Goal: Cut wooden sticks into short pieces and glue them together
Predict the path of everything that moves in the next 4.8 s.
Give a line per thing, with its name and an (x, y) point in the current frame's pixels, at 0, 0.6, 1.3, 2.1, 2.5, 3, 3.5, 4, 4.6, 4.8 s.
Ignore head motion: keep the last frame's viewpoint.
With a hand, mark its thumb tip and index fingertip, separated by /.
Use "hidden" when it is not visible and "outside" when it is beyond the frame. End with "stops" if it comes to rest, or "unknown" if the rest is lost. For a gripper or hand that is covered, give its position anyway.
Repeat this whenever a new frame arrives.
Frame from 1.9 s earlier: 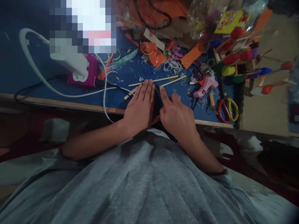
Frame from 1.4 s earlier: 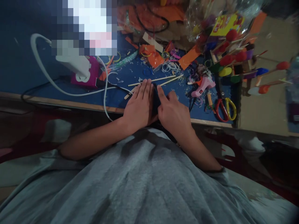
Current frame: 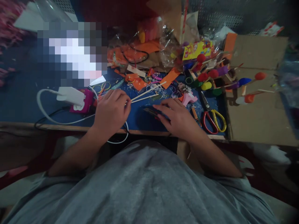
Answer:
red and black utility knife: (158, 114) (163, 120) stops
long thin wooden stick: (141, 95) (157, 85) (155, 88) (154, 99) (154, 98) (154, 98) (155, 98) (155, 106) (154, 91) (155, 93)
left hand: (130, 100)/(131, 103) (153, 89)/(150, 92) (142, 69)/(151, 80) (131, 55)/(140, 76) (132, 55)/(128, 84) (126, 52)/(140, 64) (114, 40)/(147, 46) (105, 43)/(149, 45) (152, 92)/(153, 92) (151, 95)/(151, 97)
right hand: (160, 114)/(153, 107) (164, 88)/(161, 90) (164, 90)/(163, 94) (154, 98)/(156, 101) (154, 97)/(157, 101) (155, 96)/(156, 99) (153, 99)/(152, 93) (152, 105)/(154, 103) (158, 91)/(157, 96) (157, 93)/(157, 97)

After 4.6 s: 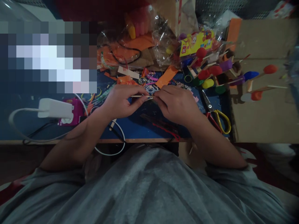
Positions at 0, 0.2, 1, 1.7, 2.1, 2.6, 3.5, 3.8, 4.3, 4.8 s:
long thin wooden stick: (149, 96) (151, 98) (151, 101) (152, 98) (151, 98) (150, 103) (152, 106) (160, 110) (161, 138) (158, 139)
left hand: (147, 99)/(148, 98) (147, 101)/(147, 102) (147, 107)/(145, 111) (146, 100)/(145, 104) (146, 101)/(146, 105) (148, 107)/(145, 112) (157, 109)/(147, 117) (137, 113)/(134, 124) (130, 119)/(131, 120) (132, 112)/(130, 112)
right hand: (154, 97)/(154, 100) (153, 98)/(154, 101) (154, 102)/(155, 107) (156, 97)/(154, 102) (155, 98)/(156, 103) (155, 104)/(154, 108) (155, 108)/(152, 106) (160, 113)/(152, 108) (151, 129)/(150, 119) (154, 126)/(153, 125)

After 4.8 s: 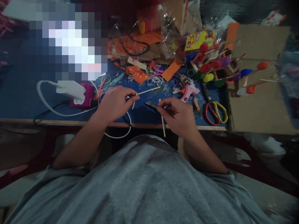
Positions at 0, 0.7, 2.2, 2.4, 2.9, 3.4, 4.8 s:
red and black utility knife: (159, 110) (159, 110) hidden hidden (161, 110) hidden (168, 104)
long thin wooden stick: (163, 119) (146, 120) (146, 114) (142, 110) (120, 90) (140, 107) (159, 107)
short wooden stick piece: (134, 104) (142, 111) (140, 115) hidden hidden hidden (140, 108)
left hand: (139, 97)/(137, 98) (146, 106)/(143, 102) (142, 119)/(136, 109) (137, 113)/(134, 107) (105, 100)/(105, 100) (130, 113)/(136, 113) (135, 103)/(140, 101)
right hand: (159, 108)/(158, 107) (144, 111)/(144, 112) (149, 118)/(150, 118) (147, 111)/(147, 112) (157, 111)/(158, 100) unknown

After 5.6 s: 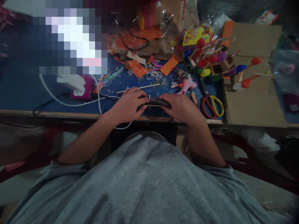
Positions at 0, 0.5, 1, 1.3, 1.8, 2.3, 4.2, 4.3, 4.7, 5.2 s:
red and black utility knife: (163, 103) (166, 104) (160, 99) (159, 99) (157, 95) (157, 95) (177, 77) (177, 76) (175, 77) (155, 95)
long thin wooden stick: (158, 106) (158, 108) (154, 103) (153, 102) (151, 98) (150, 97) (153, 99) (153, 99) (152, 99) (149, 99)
short wooden stick piece: (149, 101) (150, 104) (146, 101) (145, 99) (144, 97) stops
left hand: (146, 106)/(149, 105) (146, 106)/(147, 105) (141, 103)/(141, 105) (139, 101)/(141, 103) (138, 99)/(139, 101) (137, 95)/(138, 97) (138, 96)/(140, 98) (138, 96)/(139, 98) (138, 96)/(140, 95) (137, 97)/(139, 99)
right hand: (164, 106)/(158, 102) (166, 107)/(160, 102) (158, 103)/(154, 98) (157, 102)/(152, 98) (155, 98)/(149, 93) (155, 97)/(150, 94) (169, 84)/(170, 79) (168, 84)/(171, 78) (165, 84)/(167, 79) (153, 99)/(149, 95)

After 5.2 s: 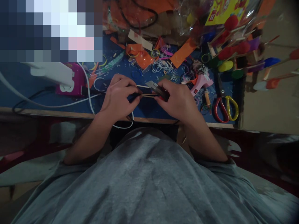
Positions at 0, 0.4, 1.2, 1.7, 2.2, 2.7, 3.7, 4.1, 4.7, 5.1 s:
red and black utility knife: (162, 93) (160, 93) (160, 93) (160, 93) (160, 93) (160, 93) (178, 109) (170, 115) (167, 115) (165, 114)
long thin wooden stick: (154, 97) (153, 96) (151, 96) (152, 96) (151, 96) (155, 97) (162, 97) (159, 97) stops
left hand: (140, 94)/(142, 96) (138, 94)/(141, 96) (137, 96)/(140, 96) (141, 110)/(142, 99) (140, 109)/(140, 98) (154, 118)/(152, 98) (161, 121)/(155, 96) (160, 120)/(155, 96) stops
right hand: (158, 98)/(154, 92) (158, 97)/(153, 93) (158, 96)/(153, 94) (157, 96)/(153, 93) (157, 96)/(154, 94) (158, 96)/(154, 94) (175, 109)/(170, 102) (168, 112)/(166, 99) (166, 112)/(160, 98) (167, 112)/(157, 99)

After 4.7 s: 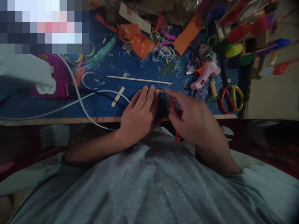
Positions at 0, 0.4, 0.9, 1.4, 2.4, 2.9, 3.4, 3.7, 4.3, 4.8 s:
red and black utility knife: (172, 111) (171, 111) (170, 111) (168, 114) (166, 113) (165, 112) (163, 111) (164, 111) (164, 115) (164, 115)
left hand: (164, 116)/(159, 91) (164, 116)/(160, 91) (165, 115)/(159, 91) (159, 112)/(159, 90) (155, 111)/(159, 90) stops
right hand: (172, 109)/(163, 93) (172, 108)/(161, 93) (171, 108)/(162, 92) (169, 112)/(159, 95) (167, 114)/(161, 92) (165, 113)/(158, 91) (165, 112)/(158, 88) (166, 114)/(157, 90) (164, 114)/(157, 92) (165, 113)/(158, 93)

